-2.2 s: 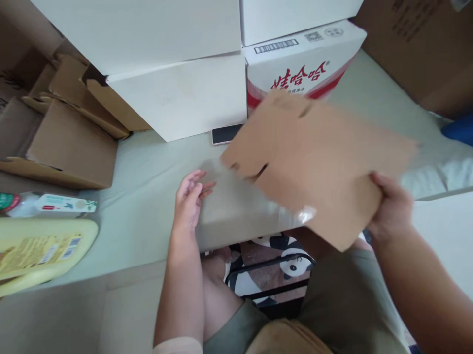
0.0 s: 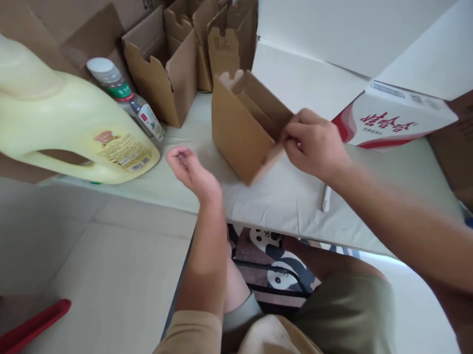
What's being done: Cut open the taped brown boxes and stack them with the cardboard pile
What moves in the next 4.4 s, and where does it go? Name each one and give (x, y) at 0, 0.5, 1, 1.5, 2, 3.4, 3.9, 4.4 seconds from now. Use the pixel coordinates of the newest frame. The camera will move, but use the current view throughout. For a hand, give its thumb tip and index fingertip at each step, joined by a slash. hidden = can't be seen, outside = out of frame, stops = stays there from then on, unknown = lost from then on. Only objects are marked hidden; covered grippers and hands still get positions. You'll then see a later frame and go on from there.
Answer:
small taped brown box: (248, 126) (287, 173) (284, 172) (289, 172) (292, 177) (296, 159) (294, 167) (291, 180)
left hand: (189, 149)/(190, 150) (267, 158)/(277, 151) (284, 155)/(293, 161) (298, 163)/(288, 144) (297, 164)/(295, 150) (289, 167)/(283, 158) unknown
right hand: (287, 140)/(281, 144) (353, 189)/(348, 167) (371, 197)/(348, 174) (354, 189)/(371, 164) (352, 192)/(351, 177) (343, 188)/(337, 164) (350, 194)/(351, 166) (355, 190)/(341, 170)

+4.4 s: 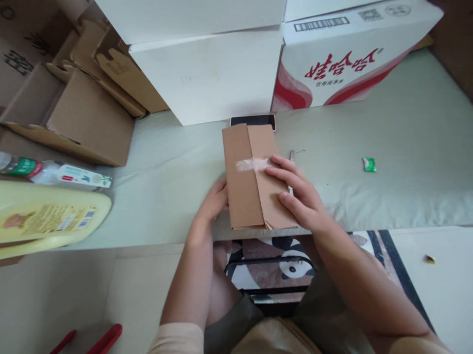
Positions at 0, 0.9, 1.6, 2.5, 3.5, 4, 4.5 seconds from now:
small taped brown box: (256, 177) (242, 190) (253, 187) (247, 183) stops
white utility knife: (292, 157) (291, 176) (344, 204) (277, 227) (267, 225) (269, 228) (279, 229)
left hand: (236, 181)/(235, 179) (212, 177)/(208, 156) (221, 177)/(216, 158) (224, 177)/(218, 158) stops
right hand: (276, 194)/(261, 171) (284, 179)/(286, 167) (336, 192)/(314, 184) (263, 203)/(256, 209) (254, 203)/(251, 213) (252, 209)/(253, 220) (262, 207)/(261, 217)

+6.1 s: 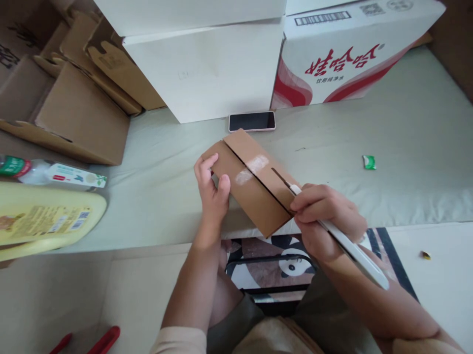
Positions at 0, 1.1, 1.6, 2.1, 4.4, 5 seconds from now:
small taped brown box: (253, 181) (248, 180) (245, 170) (242, 162) hidden (268, 222)
white utility knife: (334, 231) (301, 158) (300, 153) stops
left hand: (225, 176)/(216, 156) (192, 171)/(207, 169) (204, 169)/(197, 173) (193, 167)/(193, 167) unknown
right hand: (300, 212)/(301, 232) (288, 183)/(280, 164) (278, 190)/(273, 171) (271, 194)/(276, 170) (331, 153)/(328, 161) (319, 191)/(294, 160)

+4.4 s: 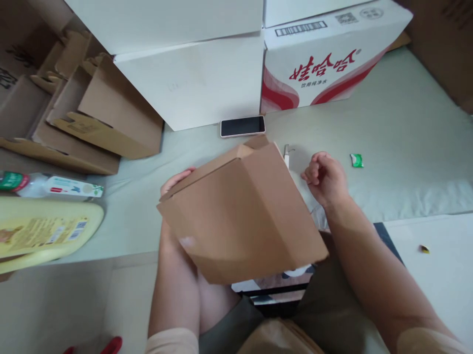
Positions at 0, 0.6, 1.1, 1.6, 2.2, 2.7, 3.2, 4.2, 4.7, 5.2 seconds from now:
small taped brown box: hidden (258, 224) (261, 220) (233, 168) (250, 168) (363, 166) hidden hidden hidden hidden
small taped brown box: (115, 108) (115, 108) (115, 108) (115, 108) (115, 108) (115, 108) (115, 108) (115, 108) (115, 108) (124, 121)
right hand: (315, 154)/(313, 162) (302, 192)/(281, 162) (292, 189)/(292, 145) (307, 155)/(305, 155) (287, 175)/(284, 170) (383, 207)/(392, 210) unknown

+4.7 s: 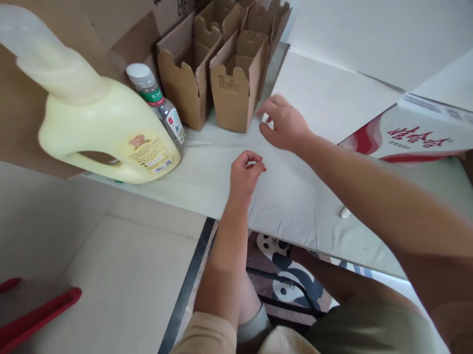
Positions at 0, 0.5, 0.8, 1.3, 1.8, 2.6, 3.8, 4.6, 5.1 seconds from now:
small taped brown box: (238, 81) (249, 90) (296, 147) (335, 172) (323, 169) (318, 167) (302, 165) (399, 160) (364, 181)
left hand: (263, 165)/(258, 164) (260, 163)/(255, 162) (232, 152)/(229, 152) (287, 148)/(275, 137) (276, 148)/(273, 142) (289, 157)/(278, 144) (261, 147)/(266, 143) unknown
right hand: (263, 125)/(257, 118) (258, 102)/(267, 106) (332, 163)/(330, 175) (373, 242)/(372, 233) unknown

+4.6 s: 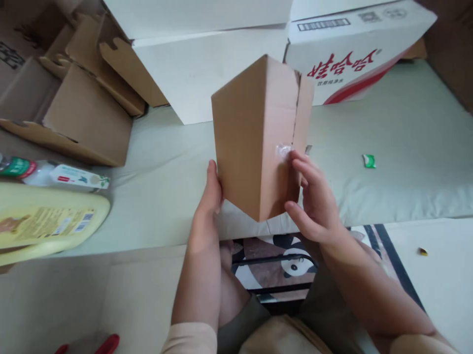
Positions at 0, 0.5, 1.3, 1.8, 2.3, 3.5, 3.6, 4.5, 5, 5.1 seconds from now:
small taped brown box: (260, 138) (276, 158) (242, 191) (242, 194) (240, 194) (248, 194) stops
white utility knife: (307, 150) (307, 150) (307, 150) (302, 166) (294, 170) (299, 240) (296, 241) (289, 231) (299, 229) (302, 222)
right hand: (282, 206)/(290, 161) (303, 186)/(286, 168) (273, 230)/(253, 217) (291, 181)/(291, 179) (297, 179)/(289, 167) (283, 228)/(274, 230) (284, 227)/(273, 229) (277, 222)/(268, 224) (290, 219)/(280, 226) (292, 212)/(282, 220)

